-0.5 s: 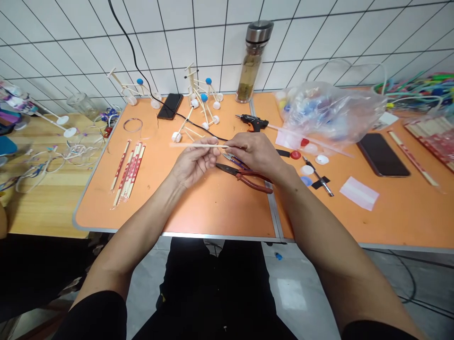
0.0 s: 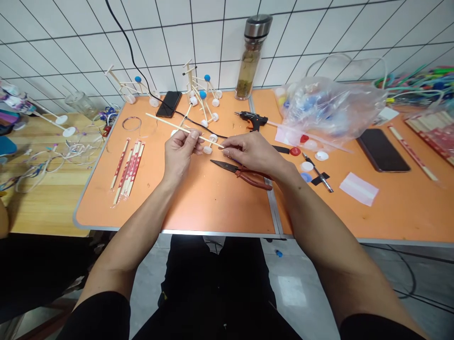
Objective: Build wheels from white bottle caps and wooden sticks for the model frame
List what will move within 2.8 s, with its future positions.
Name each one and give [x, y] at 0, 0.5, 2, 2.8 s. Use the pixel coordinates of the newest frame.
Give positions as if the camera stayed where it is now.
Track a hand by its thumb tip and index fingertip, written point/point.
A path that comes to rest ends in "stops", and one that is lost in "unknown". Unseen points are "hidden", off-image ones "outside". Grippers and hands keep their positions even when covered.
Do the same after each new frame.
bare wooden stick: [184, 130] [158, 114] [166, 178] [170, 184]
red-handled scissors: [239, 172] [239, 171] [237, 201] [231, 197]
left hand: [202, 124]/[200, 136] [174, 113]/[178, 124] [176, 166]/[174, 169] [186, 172]/[183, 176]
right hand: [225, 151]/[223, 157] [244, 178]/[244, 174] [231, 199]/[218, 186] [223, 202]/[216, 187]

